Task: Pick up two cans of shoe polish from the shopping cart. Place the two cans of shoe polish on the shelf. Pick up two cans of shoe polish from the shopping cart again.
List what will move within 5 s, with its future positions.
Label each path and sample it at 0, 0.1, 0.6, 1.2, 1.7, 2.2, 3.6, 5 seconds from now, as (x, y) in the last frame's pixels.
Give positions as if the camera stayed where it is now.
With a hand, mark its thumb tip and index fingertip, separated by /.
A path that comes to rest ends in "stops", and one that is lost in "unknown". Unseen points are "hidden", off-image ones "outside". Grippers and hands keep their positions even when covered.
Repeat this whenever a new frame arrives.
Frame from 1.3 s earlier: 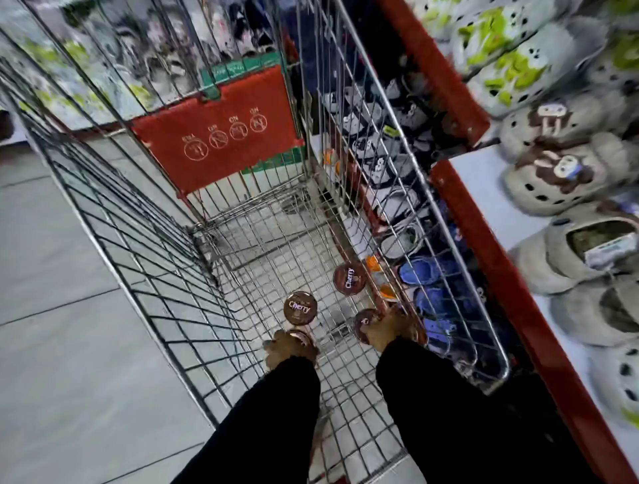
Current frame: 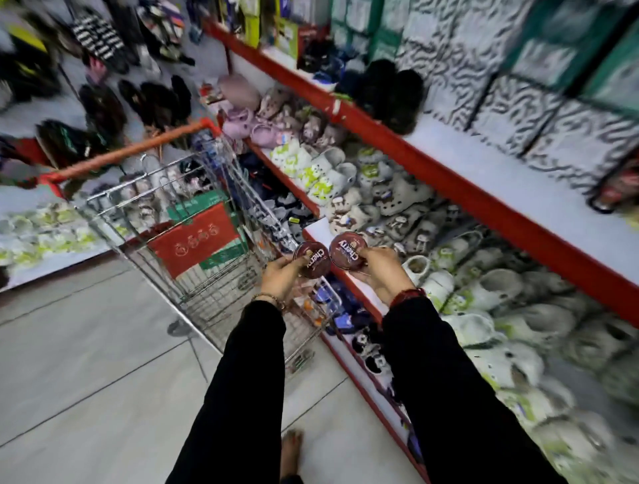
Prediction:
round maroon Cherry shoe polish tin: (313, 259) (342, 245) (550, 209) outside stops
round maroon Cherry shoe polish tin: (348, 250) (386, 241) outside outside stops
round maroon Cherry shoe polish tin: hidden hidden hidden hidden hidden hidden (252, 322) (250, 298)
round maroon Cherry shoe polish tin: (282, 304) (282, 304) (282, 304) (282, 304) (282, 304) (282, 304) (281, 302) (294, 285)
left hand: (312, 257)/(309, 260) (339, 244)/(335, 247) (560, 207)/(554, 208) outside outside (622, 134)/(594, 104) (248, 315)/(235, 321) (249, 296)/(247, 304)
right hand: (360, 252)/(353, 250) (394, 243)/(389, 239) outside outside outside outside (280, 299)/(288, 297) (297, 288)/(299, 290)

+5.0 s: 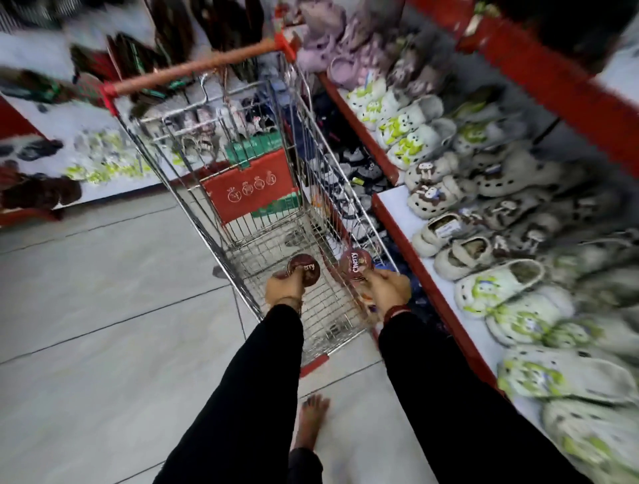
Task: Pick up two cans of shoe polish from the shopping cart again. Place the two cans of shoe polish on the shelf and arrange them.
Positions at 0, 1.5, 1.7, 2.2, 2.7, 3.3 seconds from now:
round maroon Cherry shoe polish tin: (304, 269) outside outside outside outside outside
round maroon Cherry shoe polish tin: (355, 263) outside outside outside outside outside
left hand: (304, 268)/(299, 275) outside outside outside outside outside
right hand: (362, 271)/(364, 274) outside outside outside outside outside

